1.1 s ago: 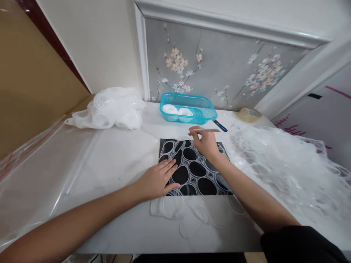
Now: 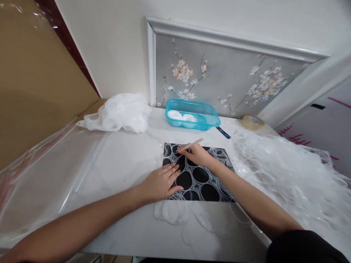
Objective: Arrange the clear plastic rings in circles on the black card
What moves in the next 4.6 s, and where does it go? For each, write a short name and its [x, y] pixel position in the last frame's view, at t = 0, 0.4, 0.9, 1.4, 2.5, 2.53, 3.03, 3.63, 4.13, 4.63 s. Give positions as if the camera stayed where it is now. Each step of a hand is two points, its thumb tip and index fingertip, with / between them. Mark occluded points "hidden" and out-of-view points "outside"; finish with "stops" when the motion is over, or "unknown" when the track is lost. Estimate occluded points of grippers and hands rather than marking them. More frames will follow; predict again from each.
flat white picking tool: [191, 145] [224, 127] [199, 142] [213, 139] [179, 154] [181, 147] [249, 134] outside hidden hidden
clear plastic ring sheet: [194, 184] [195, 184] [192, 183] [195, 183] [195, 182] [195, 182] [191, 178] [188, 178] stops
small bunch of clear plastic rings: hidden hidden hidden hidden hidden hidden [246, 149] [350, 149] hidden outside
left hand: [183, 189]/[180, 171] [183, 189]/[182, 172] [159, 156]/[163, 156] [179, 178]/[176, 162] [180, 184]/[174, 158] [180, 184]/[174, 159] [184, 161]/[184, 154] [321, 161]/[294, 175] [341, 188]/[316, 208] [312, 164]/[326, 143]
right hand: [180, 150]/[178, 152] [221, 120]/[219, 121] [189, 140]/[185, 141] [192, 141]/[189, 143] [180, 148]/[173, 146] [183, 143]/[177, 141] [256, 129]/[247, 129] outside unknown

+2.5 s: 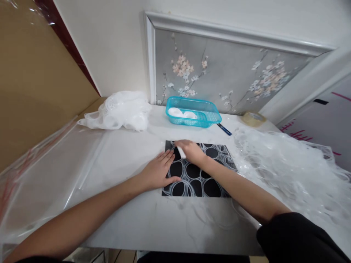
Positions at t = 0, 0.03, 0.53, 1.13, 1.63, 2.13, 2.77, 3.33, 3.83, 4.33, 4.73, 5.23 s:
flat white picking tool: [180, 151] [182, 144] [251, 129] outside hidden hidden hidden hidden outside outside hidden [266, 162]
clear plastic ring sheet: [196, 179] [196, 179] [192, 174] stops
small bunch of clear plastic rings: hidden hidden [247, 144] outside hidden outside hidden hidden [298, 141] [317, 146] [242, 128] [198, 100]
left hand: [181, 180]/[175, 156] [181, 181]/[175, 156] [186, 158]/[185, 151] [324, 154]/[297, 168] [346, 179]/[320, 199] [316, 156]/[330, 135] unknown
right hand: [181, 145]/[174, 143] [184, 140]/[178, 138] [258, 125]/[249, 125] outside unknown

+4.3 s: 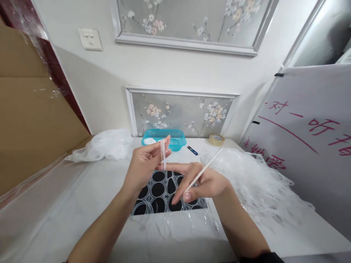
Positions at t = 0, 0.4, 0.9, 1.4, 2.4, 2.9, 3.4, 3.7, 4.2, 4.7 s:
flat white picking tool: [202, 172] [256, 187] [207, 174] [209, 175] [194, 187] [240, 177] [216, 181] [191, 183] [202, 188] [217, 195]
clear plastic ring sheet: [167, 202] [167, 202] [167, 202] [167, 202] [170, 184] [232, 180] hidden hidden hidden hidden
small bunch of clear plastic rings: [163, 155] [155, 151] [162, 134] [165, 142] hidden hidden hidden hidden hidden hidden
clear plastic ring sheet: hidden hidden hidden hidden hidden [105, 146] [91, 135] [83, 120] [116, 147] [162, 214]
left hand: [167, 147]/[170, 139] [146, 133]/[165, 138] [166, 133]/[163, 136] [168, 141]/[164, 142] [143, 159]/[144, 155] [111, 141]/[110, 141] [80, 106]/[80, 108] [69, 81]/[70, 83] [100, 71]/[105, 76] [154, 174]/[158, 167]
right hand: [185, 203]/[173, 201] [216, 223]/[197, 215] [192, 178]/[189, 181] [194, 175]/[190, 178] [181, 169]/[184, 171] [240, 173]/[243, 172] [214, 174]/[213, 169] [190, 174]/[188, 175] unknown

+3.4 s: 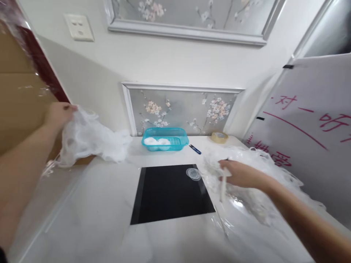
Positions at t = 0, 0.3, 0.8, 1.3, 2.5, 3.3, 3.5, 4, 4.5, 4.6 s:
flat white picking tool: [224, 183] [196, 185] [208, 191] [226, 199] [180, 237] [198, 212] [201, 216] [200, 247] [197, 243] [195, 241]
clear plastic ring sheet: [85, 137] [74, 121] [117, 150] [167, 219] [153, 186] [156, 185] [154, 186] [153, 200] [152, 196] [152, 194]
left hand: [69, 105]/[70, 107] [52, 76]/[54, 78] [88, 61]/[95, 67] [156, 177]/[160, 169] [157, 198]/[162, 193] [158, 207]/[166, 206] [158, 210]/[168, 209] [164, 223]/[172, 212] [164, 226]/[167, 230] [163, 224]/[168, 225]
right hand: [221, 176]/[219, 170] [194, 175]/[192, 176] unknown

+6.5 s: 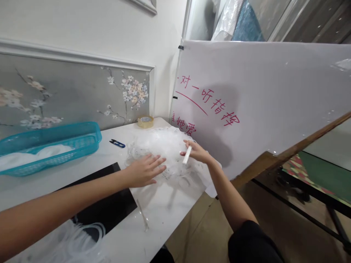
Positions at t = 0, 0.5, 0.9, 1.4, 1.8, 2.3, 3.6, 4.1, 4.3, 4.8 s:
flat white picking tool: [188, 153] [182, 166] [190, 162] [202, 156] [193, 162] [192, 159] [191, 159] [200, 162] [196, 194] [97, 242]
clear plastic ring sheet: [69, 243] [69, 243] [69, 243] [69, 243] [69, 243] [69, 243] [69, 243] [69, 243] outside outside
heap of clear plastic scraps: [163, 150] [169, 148] [164, 149] [162, 155] [162, 154] [162, 154] [160, 154] [155, 174] stops
left hand: [156, 180]/[164, 168] [159, 146]/[165, 145] [156, 160]/[161, 152] [136, 132]/[134, 131] [140, 127]/[138, 125] [139, 127]/[139, 123] [140, 127]/[139, 126] [110, 170]/[120, 153] outside unknown
right hand: [179, 154]/[186, 150] [176, 170]/[182, 159] unknown

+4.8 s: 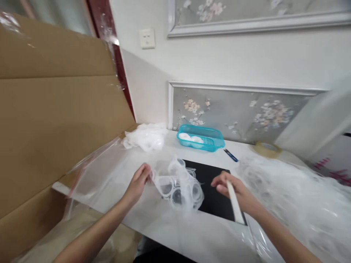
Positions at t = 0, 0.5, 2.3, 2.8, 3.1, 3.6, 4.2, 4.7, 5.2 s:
flat white picking tool: [233, 199] [233, 185] outside [304, 139] [291, 128] [310, 82] [264, 247] [219, 183] [207, 170]
clear plastic ring sheet: [177, 184] [172, 199] [288, 130] [238, 165] [218, 167] [217, 116] [195, 196] [192, 198] [192, 197]
clear plastic ring sheet: hidden hidden [140, 108] [147, 110] [151, 125] hidden hidden hidden hidden
left hand: [152, 168]/[151, 178] [160, 167]/[161, 168] [121, 73]/[118, 78] [165, 71]/[156, 71] [204, 167]/[200, 166] [193, 92]/[188, 95] [161, 206]/[167, 208] [179, 159]/[175, 156] [172, 154]/[169, 148]
right hand: [214, 185]/[222, 187] [230, 179]/[238, 182] outside [243, 128]/[257, 137] [230, 123]/[246, 128] [266, 88]/[297, 85] [234, 220]/[247, 219] [215, 176]/[220, 175] [208, 168]/[210, 164]

